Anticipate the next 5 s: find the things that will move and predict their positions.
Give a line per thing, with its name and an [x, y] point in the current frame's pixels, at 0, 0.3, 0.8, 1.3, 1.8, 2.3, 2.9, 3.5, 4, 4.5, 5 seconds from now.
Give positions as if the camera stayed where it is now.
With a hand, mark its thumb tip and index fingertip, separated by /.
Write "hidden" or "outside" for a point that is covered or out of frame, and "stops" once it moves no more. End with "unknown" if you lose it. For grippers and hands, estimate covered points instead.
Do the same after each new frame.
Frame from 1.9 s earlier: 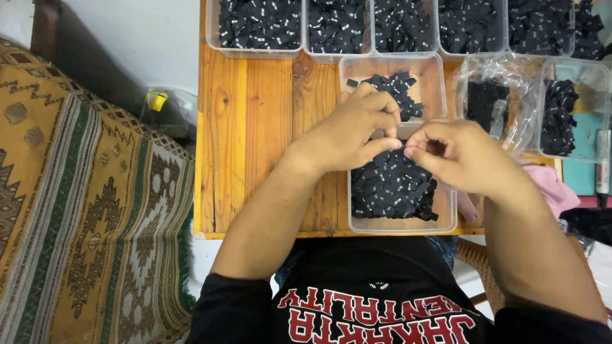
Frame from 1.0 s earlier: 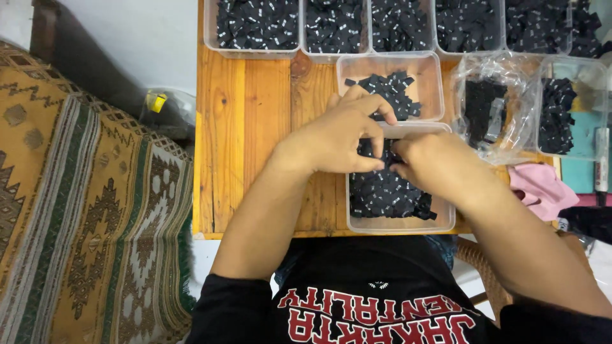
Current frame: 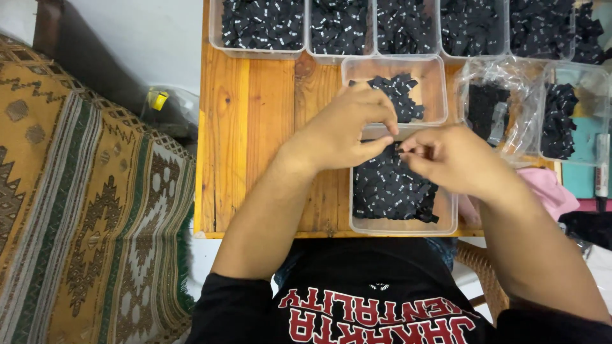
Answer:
small black fabric size label: hidden hidden hidden hidden hidden hidden hidden [382, 170] [393, 150] hidden hidden
left hand: [392, 141]/[393, 141] [404, 157]/[411, 149] [389, 109]/[397, 104] [387, 109]/[395, 104] [390, 116]/[400, 112] [394, 161]/[384, 163] [392, 122]/[402, 101] [391, 142]/[382, 146] [388, 151]/[380, 153] [388, 115]/[395, 101] [391, 127]/[392, 126]
right hand: [406, 159]/[398, 157] [407, 162]/[435, 164] [412, 155]/[401, 153] [394, 185]/[382, 179] [381, 186]/[384, 189] [397, 169]/[398, 170] [377, 184]/[367, 174] [388, 174]/[385, 174] [401, 160]/[398, 155] [399, 193]/[384, 187] [394, 184]/[385, 179]

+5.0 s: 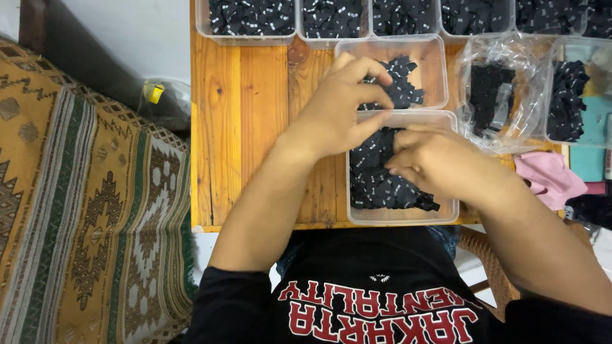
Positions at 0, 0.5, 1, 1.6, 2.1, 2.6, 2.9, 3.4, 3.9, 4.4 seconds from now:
left hand: [389, 114]/[389, 112] [388, 167]/[378, 165] [386, 114]/[380, 118] [390, 151]/[382, 157] [390, 107]/[386, 111] [390, 107]/[397, 96] [382, 104]/[399, 92] [382, 104]/[400, 93] [384, 105]/[401, 92] [387, 97]/[403, 90]
right hand: [393, 173]/[384, 168] [395, 169]/[388, 161] [401, 163]/[395, 160] [401, 160]/[401, 155] [404, 157]/[402, 155] [401, 155]/[399, 147] [420, 174]/[418, 168] [413, 199]/[407, 193] [395, 199]/[407, 198] [394, 197]/[404, 197]

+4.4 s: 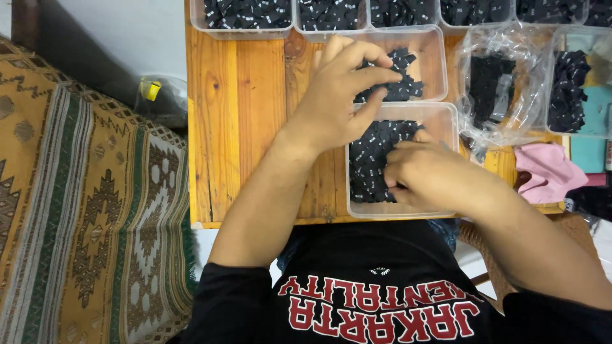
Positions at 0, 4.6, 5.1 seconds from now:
left hand: [384, 89]/[400, 81] [363, 86]/[379, 83] [364, 87]/[380, 82]

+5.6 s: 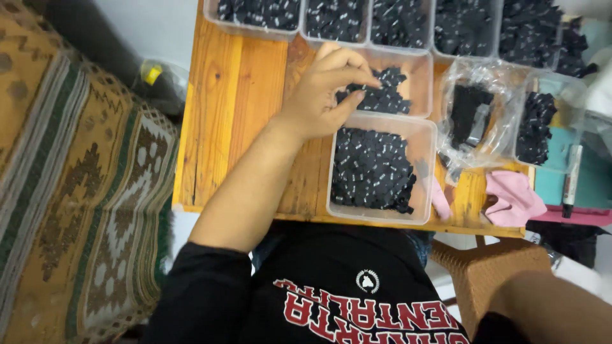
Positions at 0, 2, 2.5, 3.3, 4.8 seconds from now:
left hand: [364, 93]/[378, 89] [375, 97]/[388, 93] [373, 94]/[383, 93] [370, 118]/[369, 127] [370, 103]/[378, 91]

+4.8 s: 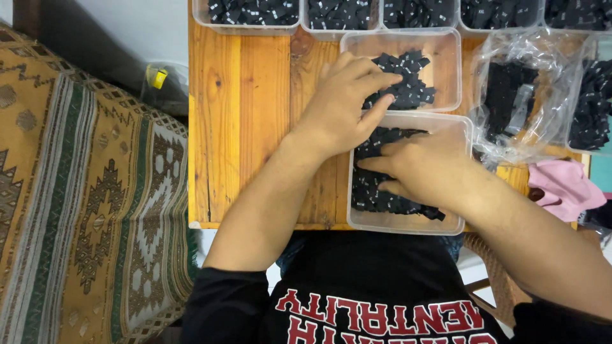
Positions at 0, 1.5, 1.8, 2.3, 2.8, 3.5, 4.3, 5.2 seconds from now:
left hand: [390, 97]/[399, 82] [390, 98]/[399, 83] [388, 98]/[397, 82] [390, 99]/[398, 82] [391, 98]/[399, 83] [391, 97]/[401, 82] [392, 97]/[402, 84] [400, 109]/[405, 105]
right hand: [385, 183]/[364, 164] [430, 202]/[404, 203] [423, 179]/[384, 150] [410, 180]/[391, 176] [426, 153]/[409, 134] [409, 183]/[395, 175] [408, 169]/[401, 160] [402, 203]/[401, 180]

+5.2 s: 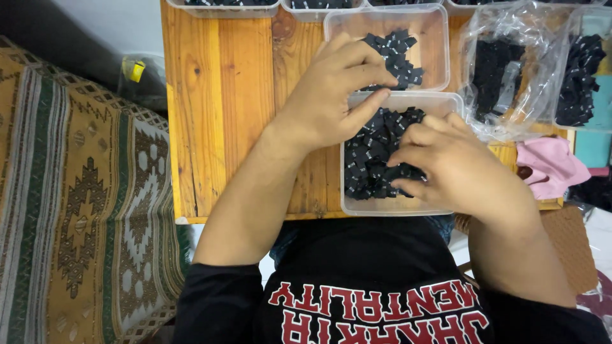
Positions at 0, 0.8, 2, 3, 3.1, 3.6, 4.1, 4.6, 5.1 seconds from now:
small black fabric size label: hidden hidden hidden [391, 162] [396, 155] [389, 122] hidden hidden hidden
small black fabric size label: hidden hidden hidden hidden hidden hidden hidden [389, 156] [402, 146]
left hand: [388, 89]/[394, 85] [395, 138]/[410, 127] [379, 77]/[390, 68] [398, 133]/[387, 130] [398, 155]/[386, 149] [392, 126]/[385, 129] [378, 74]/[389, 49] [387, 85]/[396, 73] [401, 153]/[395, 148]
right hand: [394, 188]/[392, 165] [412, 132]/[413, 132] [423, 136]/[420, 142] [396, 168]/[397, 164] [398, 163]/[401, 159] [400, 167]/[402, 148] [409, 152]/[402, 140] [390, 163]/[393, 154] [408, 147]/[406, 148]

